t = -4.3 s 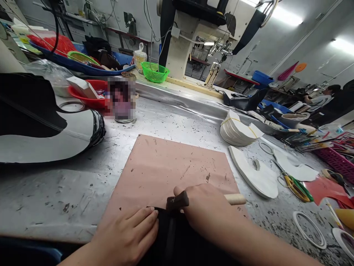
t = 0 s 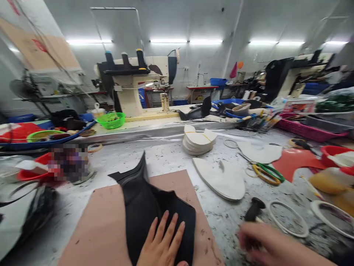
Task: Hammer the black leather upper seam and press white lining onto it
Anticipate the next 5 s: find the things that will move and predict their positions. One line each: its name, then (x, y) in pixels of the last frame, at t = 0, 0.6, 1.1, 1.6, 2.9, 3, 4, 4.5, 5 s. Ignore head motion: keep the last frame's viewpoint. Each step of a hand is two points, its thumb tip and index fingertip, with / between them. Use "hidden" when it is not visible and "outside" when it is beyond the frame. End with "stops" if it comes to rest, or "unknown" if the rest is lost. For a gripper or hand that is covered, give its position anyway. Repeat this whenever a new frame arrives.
black leather upper: (150, 211) (144, 196) (144, 196) (144, 196) (144, 196) (144, 196) (144, 196) (144, 196) (145, 208)
white U-shaped lining: (222, 181) (221, 171) (222, 168) (223, 168) outside outside outside (149, 260) (160, 247)
left hand: (184, 258)/(186, 225) (222, 227)/(210, 204) (228, 222)/(216, 203) (231, 224)/(219, 204) unknown

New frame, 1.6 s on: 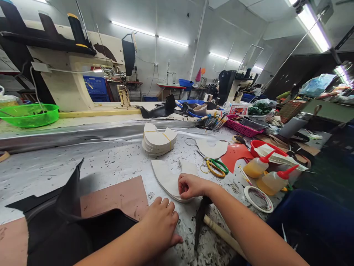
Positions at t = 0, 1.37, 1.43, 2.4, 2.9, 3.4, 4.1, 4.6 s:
black leather upper: (66, 229) (66, 229) (66, 229) (66, 229) (66, 229) (64, 258) (66, 232) (64, 232)
white U-shaped lining: (170, 182) hidden hidden hidden hidden outside outside hidden
right hand: (183, 200)/(182, 196) outside outside outside outside (136, 240)/(126, 233) outside outside

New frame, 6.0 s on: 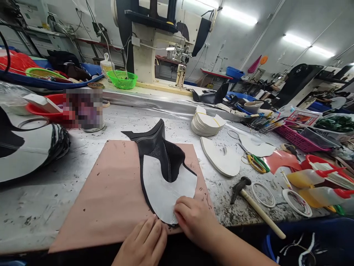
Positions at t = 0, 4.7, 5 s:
hammer with wooden handle: (253, 205) (253, 205) (243, 190)
black leather upper: (161, 154) outside hidden
white U-shaped lining: (167, 194) outside hidden
black leather upper: hidden (180, 231) (187, 222)
left hand: (159, 241)/(168, 228) (173, 235)/(186, 216) (182, 216)/(192, 210)

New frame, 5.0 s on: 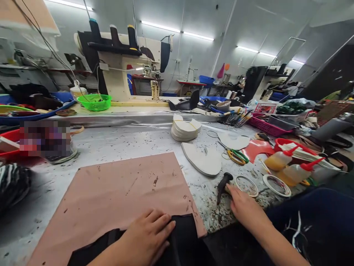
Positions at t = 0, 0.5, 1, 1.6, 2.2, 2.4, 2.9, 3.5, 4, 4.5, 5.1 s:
hammer with wooden handle: (228, 189) (214, 210) (206, 196) (197, 198) (195, 199) (197, 199) (192, 205) (188, 205) (179, 215) (150, 225) (145, 220)
black leather upper: (171, 244) (182, 238) (183, 233) (179, 239) (178, 240) (177, 242) (173, 245) (174, 246) (138, 255) outside outside
left hand: (165, 238)/(176, 227) (173, 212)/(179, 218) (175, 210)/(178, 219) (173, 209)/(174, 216) (170, 218)/(177, 219) (169, 216)/(174, 219) (165, 217)/(170, 223) (160, 239)/(169, 233) (109, 242)/(121, 240) (106, 242)/(111, 250) (105, 245)/(110, 254)
right hand: (236, 195)/(227, 184) (208, 212)/(205, 210) (199, 203)/(197, 206) (193, 208)/(192, 208) (192, 204)/(188, 205) (190, 205)/(187, 207) (190, 209)/(186, 212) (182, 208)/(179, 212) (175, 218)/(169, 225) (149, 229)/(145, 236) (144, 223)/(139, 228)

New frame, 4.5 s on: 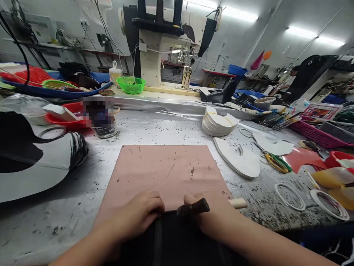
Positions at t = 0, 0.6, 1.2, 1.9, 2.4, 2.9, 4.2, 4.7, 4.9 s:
hammer with wooden handle: (200, 206) (194, 202) (190, 201) (190, 208) (179, 218) (180, 211) (163, 211) (161, 195) (162, 203)
black leather upper: (171, 240) (171, 236) (166, 238) (167, 236) (163, 243) (162, 243) (155, 245) (158, 245) (154, 245)
left hand: (156, 210)/(163, 218) (159, 213)/(162, 221) (156, 208)/(160, 217) (157, 212)/(163, 219) (152, 210)/(155, 215) (149, 220)/(153, 225) (133, 238)/(144, 234) (133, 238)/(143, 234) (132, 240)/(143, 234)
right hand: (197, 210)/(193, 215) (189, 202)/(184, 206) (185, 205)/(179, 209) (182, 203)/(177, 209) (177, 209)/(172, 213) (177, 207)/(172, 212) (162, 204)/(158, 210) (158, 203)/(155, 209) (155, 207)/(153, 212)

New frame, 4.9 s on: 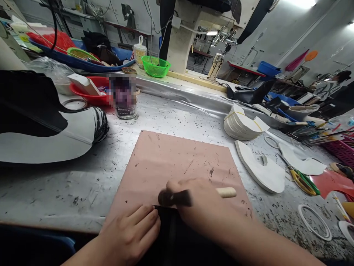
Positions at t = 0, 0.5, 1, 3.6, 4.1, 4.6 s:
hammer with wooden handle: (182, 197) (172, 198) (206, 213) (300, 215) stops
black leather upper: (177, 240) (178, 243) (185, 241) (241, 145) (238, 142) (238, 142)
white U-shaped lining: (263, 171) (263, 171) (263, 171) (269, 157) outside (319, 201)
left hand: (155, 230)/(163, 225) (155, 235)/(164, 227) (152, 227)/(163, 224) (259, 204)/(255, 199) (306, 192)/(281, 170) (264, 173)/(249, 168)
right hand: (177, 200)/(174, 204) (165, 196)/(160, 197) (198, 207)/(193, 209) (266, 175)/(272, 172) outside/(347, 157) (350, 243)/(271, 198)

